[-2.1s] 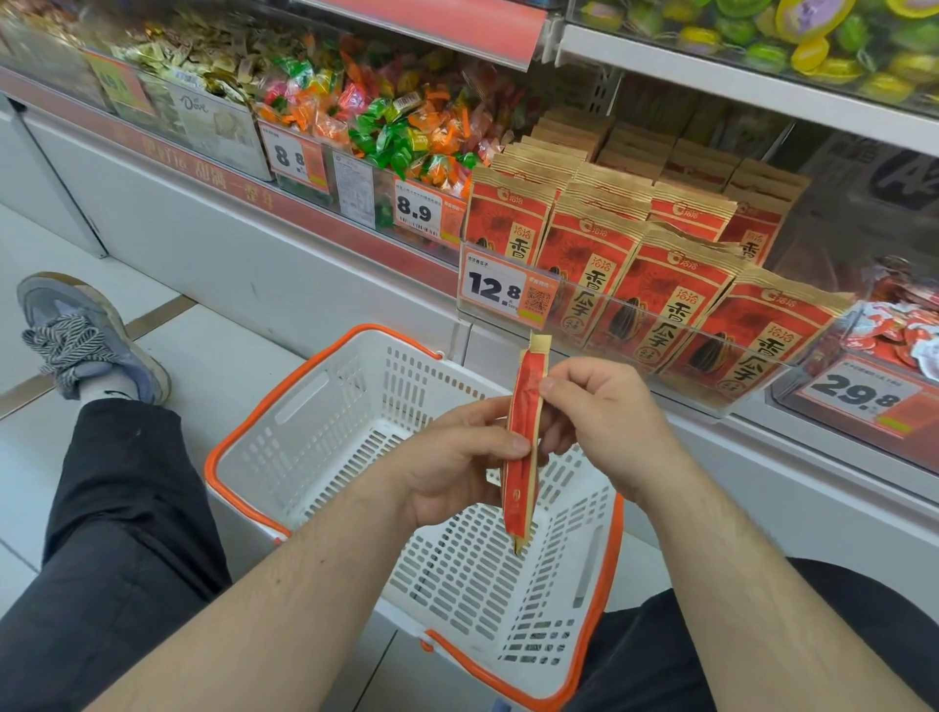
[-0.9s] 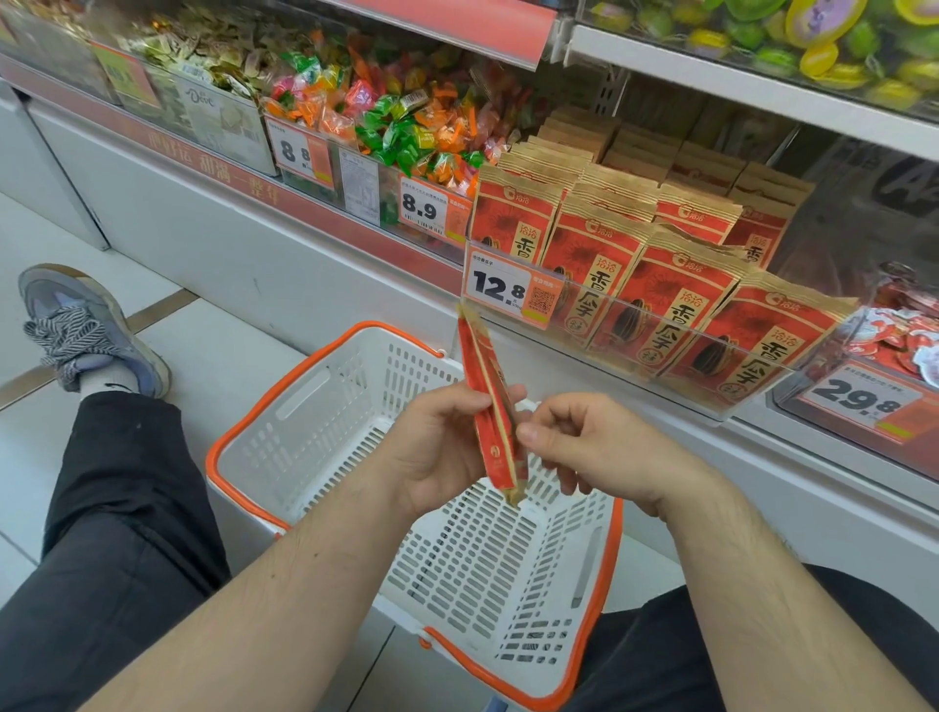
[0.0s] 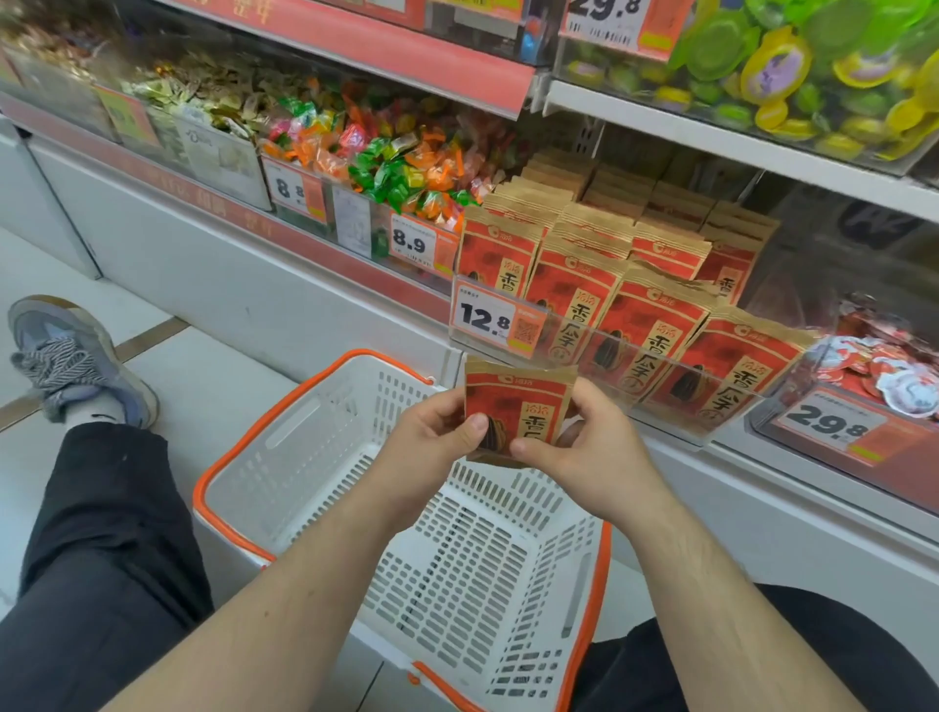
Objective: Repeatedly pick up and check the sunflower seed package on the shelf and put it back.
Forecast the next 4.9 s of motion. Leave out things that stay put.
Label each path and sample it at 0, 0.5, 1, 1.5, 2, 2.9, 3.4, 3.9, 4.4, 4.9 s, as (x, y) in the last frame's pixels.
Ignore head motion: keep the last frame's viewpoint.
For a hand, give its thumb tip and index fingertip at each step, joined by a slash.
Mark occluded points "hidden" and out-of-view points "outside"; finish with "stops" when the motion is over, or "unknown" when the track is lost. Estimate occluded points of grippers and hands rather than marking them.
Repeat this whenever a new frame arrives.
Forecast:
red and tan sunflower seed packet: (515, 413) (746, 338) outside (754, 282) (757, 312) (792, 260) (801, 198) (555, 377) (533, 387) (541, 412)
left hand: (491, 416)/(502, 400) (676, 300)/(688, 267) (754, 325)/(755, 273) (740, 325)/(744, 299) (730, 322)/(736, 303) (749, 300)/(744, 258) (764, 182)/(753, 161) (537, 374)/(552, 342) (517, 387)/(523, 372) (517, 391)/(521, 373)
right hand: (505, 443)/(527, 398) (736, 363)/(707, 359) outside/(936, 237) (771, 274)/(763, 262) (728, 261)/(739, 251) (806, 243)/(808, 247) (830, 173)/(832, 163) (577, 351)/(586, 345) (573, 382)/(560, 372) (587, 368)/(575, 375)

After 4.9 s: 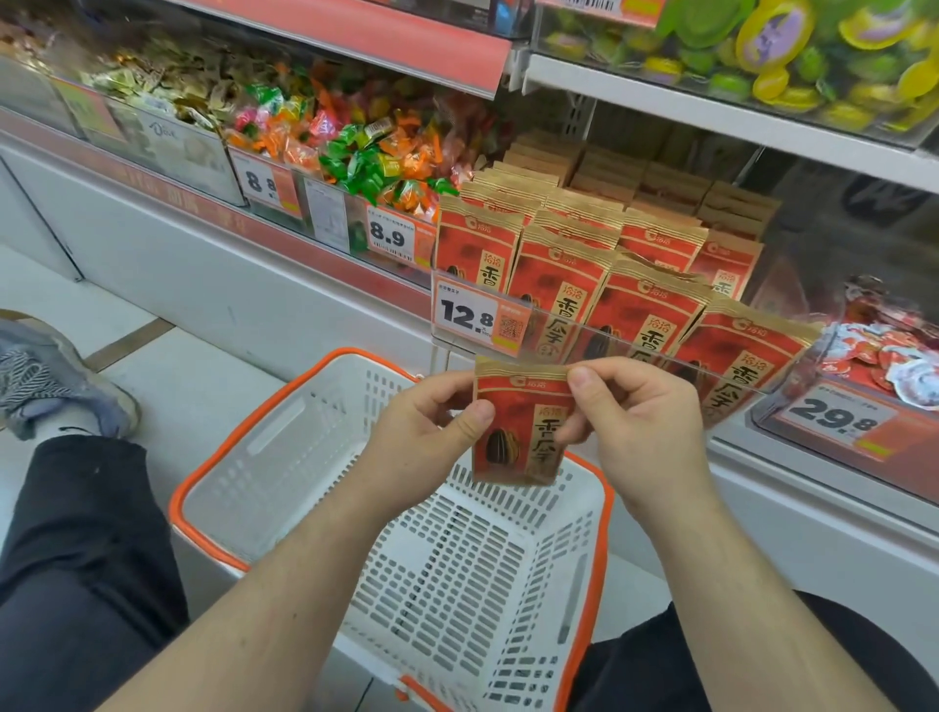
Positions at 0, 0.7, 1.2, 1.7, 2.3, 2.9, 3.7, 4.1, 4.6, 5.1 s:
red and tan sunflower seed packet: (521, 421) (508, 418) (504, 401) (506, 403) (515, 458) (492, 434) (489, 422) (494, 423) (498, 452) (507, 454)
left hand: (498, 396)/(503, 375) (490, 415)/(498, 398) (503, 431)/(502, 390) (491, 426)/(490, 375) (521, 498)/(526, 429) (513, 466)/(509, 434) (501, 454)/(509, 424) (488, 448)/(525, 420) (478, 418)/(503, 411) (489, 407)/(517, 408)
right hand: (572, 369)/(559, 379) (532, 406)/(530, 405) (521, 446)/(520, 411) (508, 455)/(526, 412) (539, 399)/(529, 431) (522, 405)/(522, 443) (510, 462)/(507, 498) (505, 423)/(515, 405) (528, 394)/(522, 416) (551, 382)/(530, 415)

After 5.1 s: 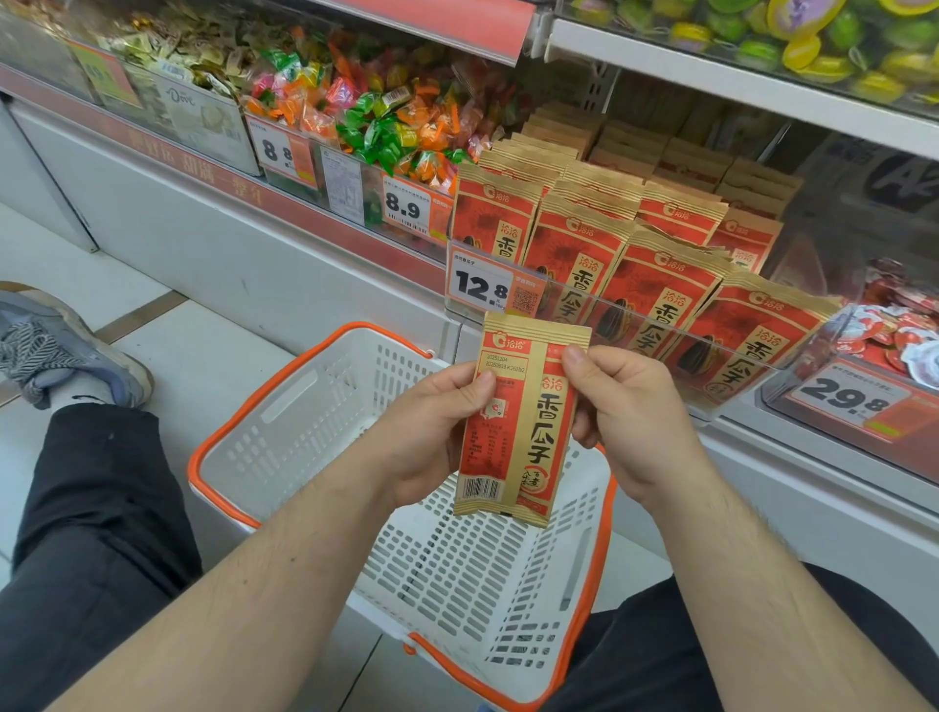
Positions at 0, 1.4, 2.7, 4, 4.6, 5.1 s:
red and tan sunflower seed packet: (521, 417) (504, 408) (515, 437) (512, 415) (512, 392) (514, 426)
left hand: (503, 373)/(530, 376) (495, 405)/(507, 391) (508, 473)/(543, 430) (488, 433)/(539, 401) (484, 411)/(496, 369) (498, 408)/(513, 421)
right hand: (564, 351)/(543, 383) (514, 471)/(525, 418) (536, 374)/(530, 409) (514, 397)/(513, 396) (498, 404)/(531, 390) (532, 398)/(529, 416)

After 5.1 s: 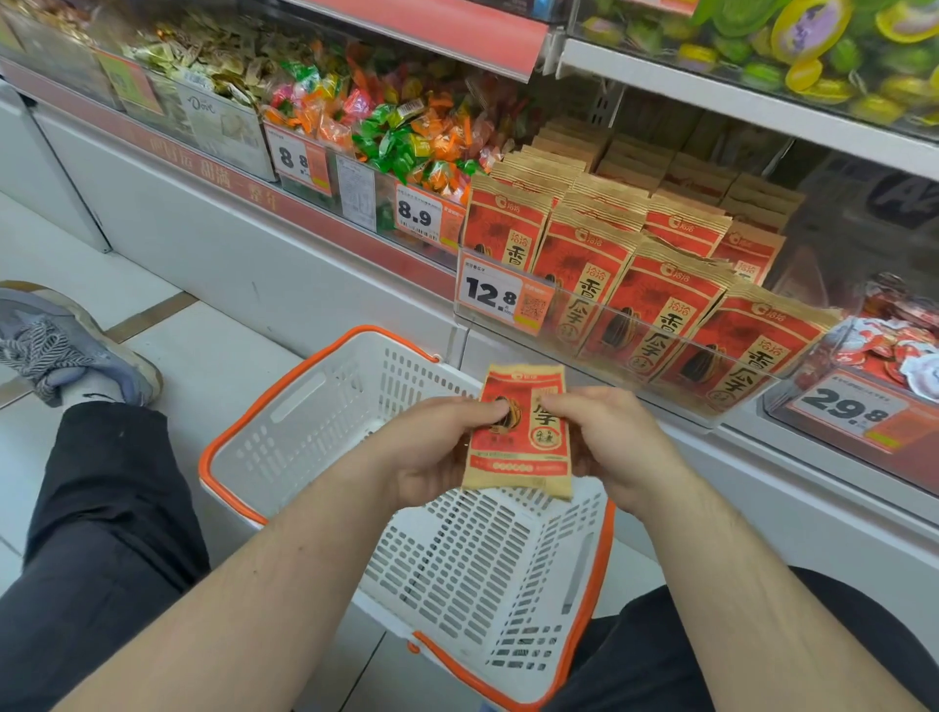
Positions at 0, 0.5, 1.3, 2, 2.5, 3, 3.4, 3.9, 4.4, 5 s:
red and tan sunflower seed packet: (521, 429) (516, 433) outside (756, 270) (748, 267) (744, 291) (799, 239) (737, 198) (569, 330) (499, 430)
left hand: (506, 411)/(520, 424) (506, 419)/(521, 413) (729, 244)/(728, 191) (722, 307)/(739, 296) (720, 311)/(738, 301) (722, 311)/(739, 301) (758, 277)/(783, 232) (764, 118)/(750, 74) (556, 228)/(573, 248) (473, 335)/(488, 348)
right hand: (539, 402)/(536, 419) (538, 416)/(535, 416) outside (781, 252)/(785, 230) (787, 244)/(790, 205) (758, 280)/(765, 295) (850, 195)/(847, 216) (804, 91)/(825, 133) (598, 242)/(599, 245) (511, 336)/(504, 349)

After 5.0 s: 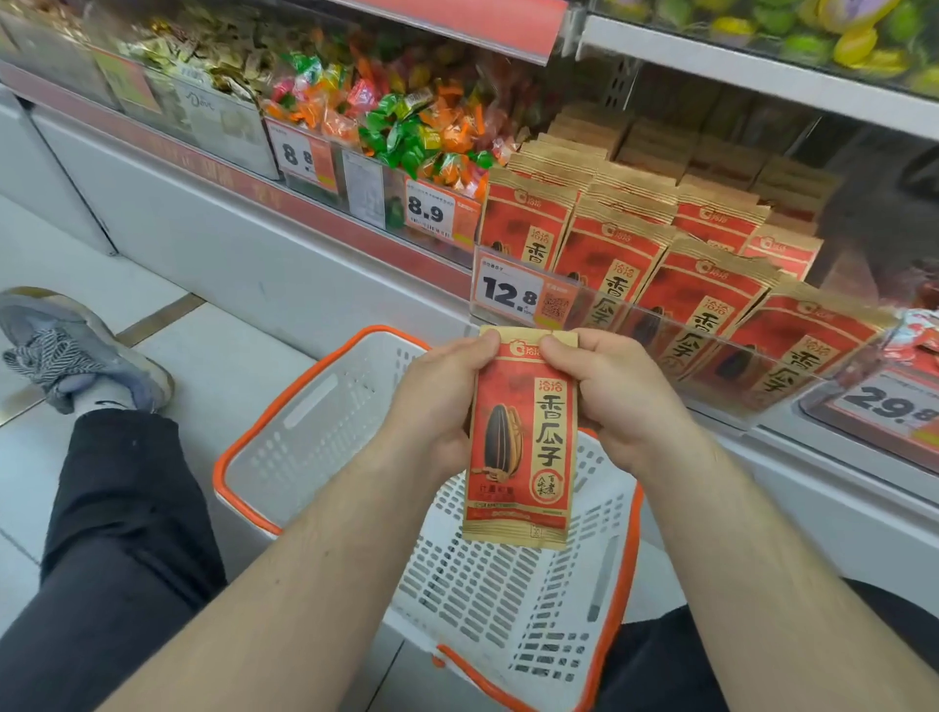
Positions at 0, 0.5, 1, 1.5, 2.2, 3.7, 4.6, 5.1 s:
red and tan sunflower seed packet: (522, 437) (518, 415) (510, 383) (494, 422) (517, 455) (499, 429) (508, 438) (494, 421)
left hand: (494, 339)/(509, 352) (506, 378)/(520, 377) (504, 390)/(510, 362) (524, 416)/(513, 418) (532, 407)/(530, 410) (496, 373)/(506, 410) (480, 383)/(531, 399) (454, 370)/(502, 383)
right hand: (535, 340)/(527, 354) (534, 362)/(549, 398) (523, 400)/(523, 428) (491, 449)/(505, 450) (527, 397)/(536, 421) (532, 492)/(539, 516) (534, 377)/(531, 410) (518, 403)/(515, 432)

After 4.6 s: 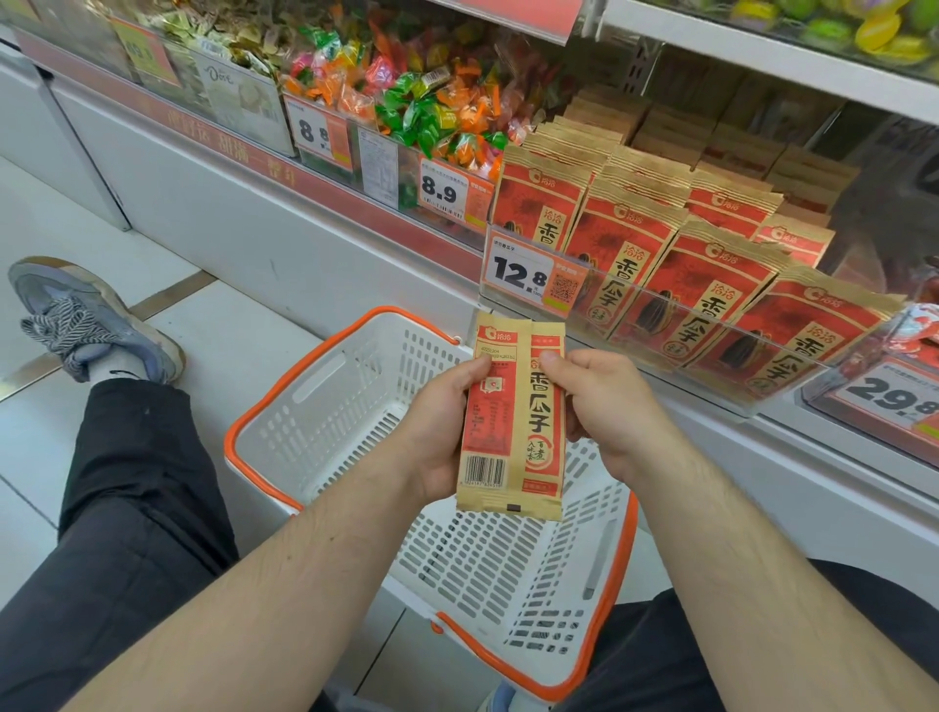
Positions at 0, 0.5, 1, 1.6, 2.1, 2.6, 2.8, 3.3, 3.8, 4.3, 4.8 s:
red and tan sunflower seed packet: (514, 415) (500, 399) (493, 398) (512, 425) (521, 422) (498, 399) (500, 402) (509, 394) (508, 387) (499, 384) (499, 384)
left hand: (488, 359)/(537, 376) (463, 346)/(510, 361) (459, 352)/(498, 368) (533, 422)/(521, 373) (532, 426)/(527, 370) (505, 389)/(487, 359) (507, 392)/(491, 361) (489, 371)/(539, 376) (482, 382)/(496, 364) (467, 379)/(489, 358) (486, 398)/(487, 390)
right hand: (541, 355)/(537, 387) (525, 379)/(521, 408) (509, 429)/(517, 417) (527, 363)/(524, 396) (536, 367)/(528, 397) (515, 458)/(522, 472) (517, 462)/(521, 477) (509, 387)/(516, 400) (539, 368)/(533, 370) (537, 365)/(520, 366) (540, 366)/(524, 379)

